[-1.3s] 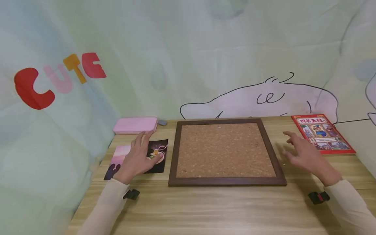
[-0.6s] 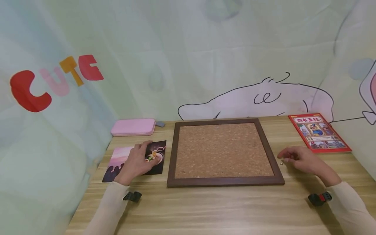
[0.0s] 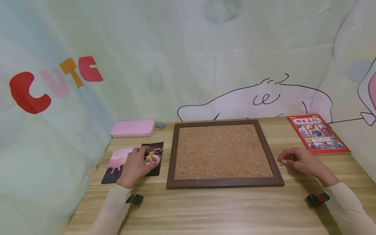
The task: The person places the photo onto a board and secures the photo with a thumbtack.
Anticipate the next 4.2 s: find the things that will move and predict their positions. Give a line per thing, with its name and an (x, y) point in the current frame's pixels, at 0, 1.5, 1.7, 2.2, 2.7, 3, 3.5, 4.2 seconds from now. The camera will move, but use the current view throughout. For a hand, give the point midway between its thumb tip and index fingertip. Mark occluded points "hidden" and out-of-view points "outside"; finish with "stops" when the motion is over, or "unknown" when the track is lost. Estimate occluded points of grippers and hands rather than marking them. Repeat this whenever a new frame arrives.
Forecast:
dark ramen photo: (150, 159) (152, 156) (151, 153) (158, 150) (168, 147) (173, 148) (181, 147) (191, 146)
small metal thumbtack: (281, 161) (281, 159) (281, 156) (277, 150) (275, 148) (274, 148) (270, 147) (263, 146)
left hand: (147, 155) (139, 149) (139, 147) (145, 144) (156, 140) (161, 140) (168, 138) (178, 137)
right hand: (271, 160) (272, 158) (272, 156) (269, 150) (267, 147) (266, 147) (263, 147) (255, 145)

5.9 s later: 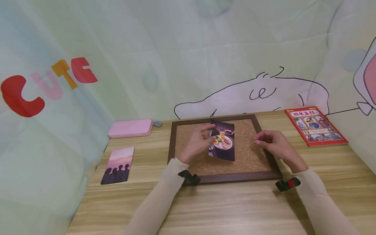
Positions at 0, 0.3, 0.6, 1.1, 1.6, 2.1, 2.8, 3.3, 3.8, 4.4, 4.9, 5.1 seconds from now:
dark ramen photo: (222, 140) (228, 141) (233, 142) (239, 143) (243, 144) stops
small metal thumbtack: (254, 140) (254, 141) (254, 140) (252, 138) (251, 137) (250, 136) (248, 135) (242, 135) (241, 134) stops
left hand: (208, 132) (212, 133) (217, 135) (222, 136) (226, 138) stops
right hand: (246, 141) (246, 140) (247, 140) (245, 137) (243, 135) (242, 136) (241, 135) (236, 135) (233, 134) (234, 133) stops

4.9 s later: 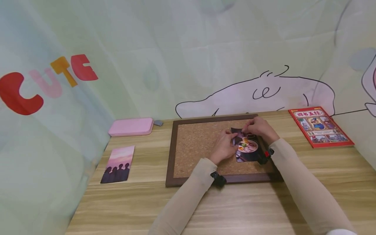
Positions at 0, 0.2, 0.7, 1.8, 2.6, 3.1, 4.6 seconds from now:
left hand: (230, 140) (230, 140) (230, 140) (229, 139) (207, 135) (177, 137) (113, 157)
right hand: (236, 130) (236, 131) (236, 132) (243, 131) (270, 144) (273, 153) (272, 155)

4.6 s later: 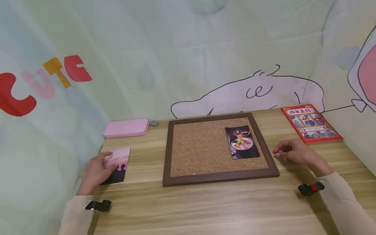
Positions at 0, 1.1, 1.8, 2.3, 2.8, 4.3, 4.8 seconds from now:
pink sunset silhouette photo: (116, 165) (116, 165) (128, 156) (145, 150) (154, 148) (185, 143) (191, 146)
small metal thumbtack: (275, 155) (274, 155) (276, 146) (270, 139) (262, 138) (231, 131) (225, 130)
left hand: (109, 158) (105, 158) (116, 148) (132, 141) (141, 140) (171, 136) (177, 141)
right hand: (266, 152) (267, 153) (267, 146) (262, 138) (254, 137) (225, 131) (219, 130)

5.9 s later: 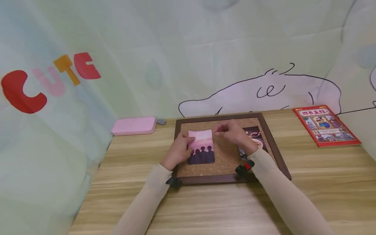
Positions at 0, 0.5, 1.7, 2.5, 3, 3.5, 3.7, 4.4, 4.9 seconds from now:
small metal thumbtack: (214, 133) (207, 136) (200, 137) stops
right hand: (208, 133) (200, 135) (193, 136) (194, 136) (194, 135) (194, 135) (195, 134) stops

